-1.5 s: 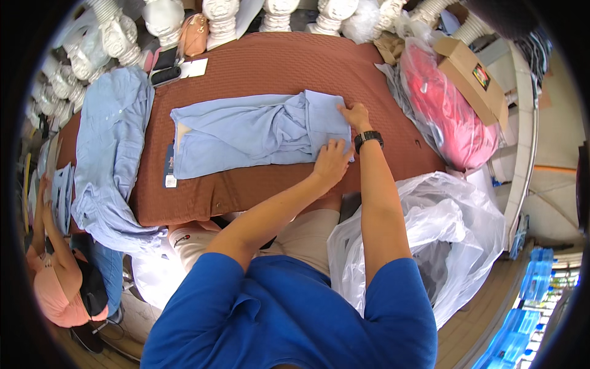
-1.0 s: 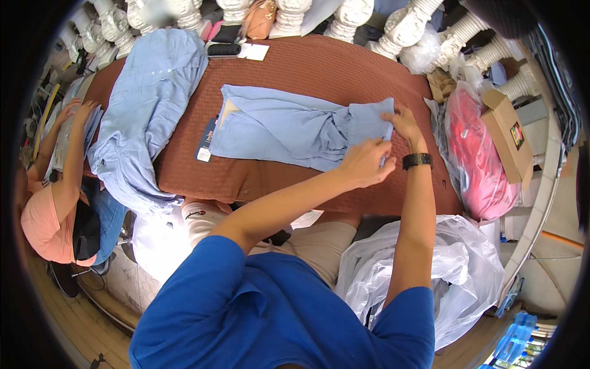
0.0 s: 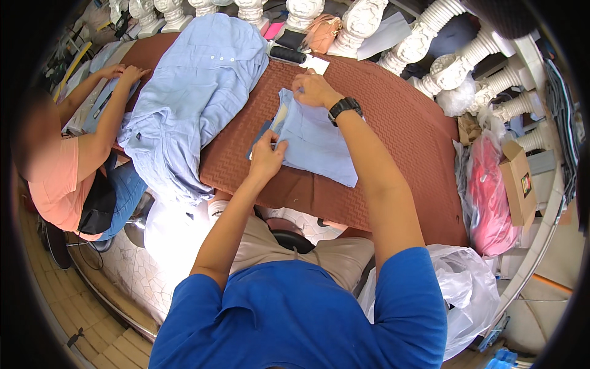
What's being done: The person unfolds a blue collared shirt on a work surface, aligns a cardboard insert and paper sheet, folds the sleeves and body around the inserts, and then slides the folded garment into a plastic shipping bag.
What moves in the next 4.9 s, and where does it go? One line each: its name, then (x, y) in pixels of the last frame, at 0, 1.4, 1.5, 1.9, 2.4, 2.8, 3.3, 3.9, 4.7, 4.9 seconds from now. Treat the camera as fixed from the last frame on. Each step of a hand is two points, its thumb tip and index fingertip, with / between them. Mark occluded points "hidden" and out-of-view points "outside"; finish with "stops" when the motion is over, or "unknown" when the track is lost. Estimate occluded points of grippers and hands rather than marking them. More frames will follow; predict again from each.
light blue shirt with hang tag: (315, 140) (332, 108) (352, 90) (344, 143) (338, 147) (324, 140) (332, 146) stops
left hand: (283, 142)/(277, 143) (278, 82)/(274, 77) (304, 50)/(306, 43) (293, 169)/(300, 163) (297, 110)/(295, 99) (300, 103)/(298, 93) (342, 137)/(341, 122) (330, 100)/(327, 101) (350, 110)/(344, 103) (346, 115)/(338, 107)
right hand: (299, 95)/(297, 93) (350, 53)/(351, 48) (386, 50)/(386, 43) (373, 187)/(368, 182) (366, 142)/(370, 129) (348, 128)/(361, 116) (348, 125)/(347, 114) (345, 126)/(345, 113) (299, 47)/(301, 44) (293, 50)/(300, 42)

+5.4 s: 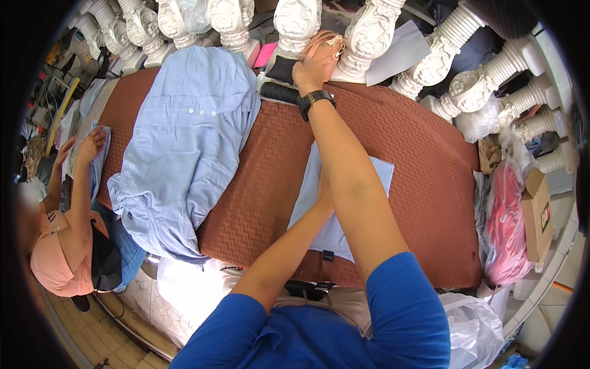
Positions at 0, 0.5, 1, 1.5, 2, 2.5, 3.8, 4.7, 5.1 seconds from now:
light blue shirt with hang tag: (334, 214) (334, 214) (334, 214) (334, 214) (334, 214) (334, 214) (334, 214) (330, 193) (344, 208)
small black thread snips: hidden (369, 89) (364, 154) (359, 152) (358, 153) (357, 154) (308, 82) hidden hidden
left hand: (360, 172)/(349, 153) (348, 156)/(348, 159) (346, 151)/(344, 153) (345, 151)/(343, 154) (345, 152)/(343, 154) (345, 152)/(343, 152) (279, 238)/(266, 220) (305, 133)/(297, 122) (304, 184)/(300, 170)
right hand: (300, 61)/(312, 63) (360, 90)/(365, 87) (362, 158)/(366, 153) (358, 154)/(359, 151) (357, 153)/(359, 151) (356, 155)/(359, 152) (308, 84)/(311, 77) (362, 178)/(367, 162) (348, 243)/(347, 237)

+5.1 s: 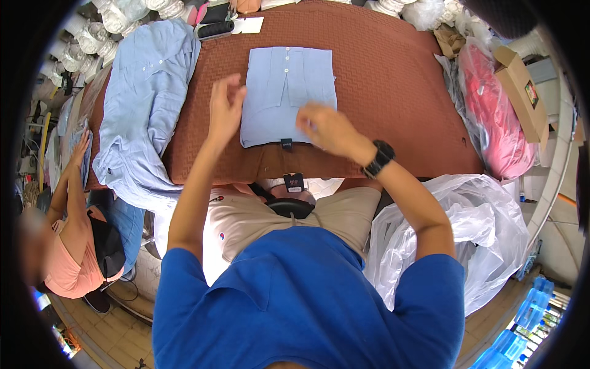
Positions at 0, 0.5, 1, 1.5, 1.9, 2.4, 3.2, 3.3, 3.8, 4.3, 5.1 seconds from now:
clear plastic garment bag: hidden hidden hidden hidden hidden hidden hidden hidden hidden (431, 293) (397, 181)
left hand: (244, 88)/(238, 77) (278, 186)/(273, 177) (281, 65)/(293, 53) (273, 100)/(254, 85) (258, 84)/(244, 74) (256, 71)/(251, 62) (298, 83)/(296, 60) (304, 90)/(304, 68) (315, 84)/(313, 62) (314, 87)/(315, 64) (400, 151)/(384, 91)
right hand: (304, 130)/(301, 125) (290, 169)/(293, 160) (327, 91)/(332, 85) (324, 107)/(334, 95) (331, 88)/(340, 78) (321, 72)/(326, 75) (317, 72)/(325, 56) (312, 74)/(316, 57) (326, 55)/(333, 38) (438, 277)/(452, 271) (414, 103)/(404, 90)

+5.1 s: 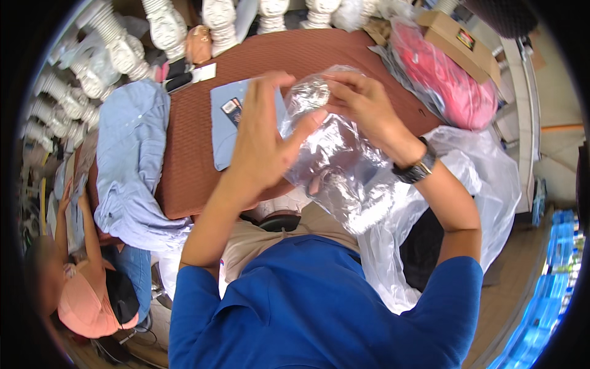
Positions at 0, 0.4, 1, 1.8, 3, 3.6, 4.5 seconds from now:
light blue shirt with hang tag: (232, 125) (232, 125) (232, 125) (257, 119) (266, 136) stops
clear plastic garment bag: (339, 149) (260, 125) (242, 152) (263, 173) (257, 88) (267, 61) (274, 57)
left hand: (321, 118)/(291, 80) (206, 87)/(202, 83) (205, 146)/(211, 145) (230, 156)/(237, 161) (226, 30)/(226, 30) (303, 75)/(290, 77) (261, 97)/(262, 84)
right hand: (330, 83)/(325, 79) (241, 70)/(237, 81) (278, 132)/(286, 137) (292, 127)/(303, 125) (258, 33)/(262, 19) (282, 15)/(285, 16) (289, 89)/(286, 89)

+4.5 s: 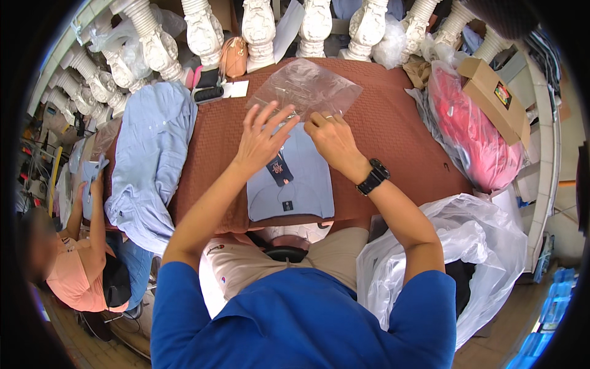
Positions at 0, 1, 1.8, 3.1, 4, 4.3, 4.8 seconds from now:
clear plastic garment bag: (306, 94) (303, 90) (291, 98) (303, 95) (298, 97) (291, 104) (284, 107)
left hand: (288, 133)/(290, 121) (268, 95)/(278, 86) (279, 118)/(292, 109) (275, 103)/(303, 83) (275, 114)/(301, 97) (280, 134)/(307, 117) (293, 138)/(321, 123)
right hand: (317, 131)/(314, 130) (304, 146)/(323, 144) (308, 135)/(327, 118) (296, 125)/(302, 116) (315, 150)/(321, 138) (321, 147)/(329, 138) (317, 131)/(317, 119)

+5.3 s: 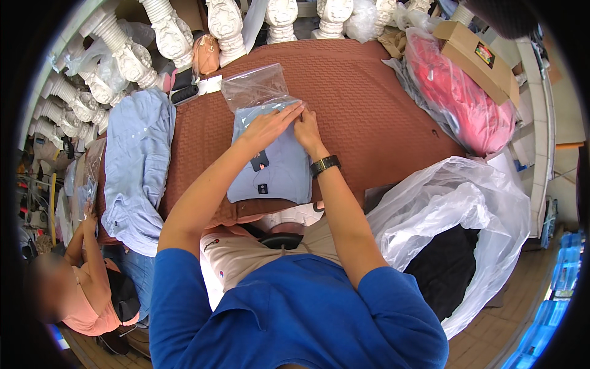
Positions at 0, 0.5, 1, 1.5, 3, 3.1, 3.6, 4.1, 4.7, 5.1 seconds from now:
light blue shirt with hang tag: (273, 157) (272, 156) (271, 155) (268, 151) (265, 145) (264, 146) (267, 145) stops
left hand: (279, 124)/(301, 104) (277, 128)/(300, 111) (272, 135)/(293, 122) (262, 153)/(283, 134) (239, 171)/(254, 160) (247, 168)/(259, 157) (271, 170)/(275, 164) (270, 170)/(269, 161) (255, 163)/(264, 160) (258, 162)/(264, 170)
right hand: (294, 115)/(299, 102) (299, 136)/(309, 125) (297, 136)/(296, 132) (294, 131)/(308, 127) (293, 162)/(297, 164) (291, 163)/(294, 165) (257, 165)/(265, 153) (248, 162)/(262, 148) (275, 141)/(256, 129) (265, 139)/(259, 134)

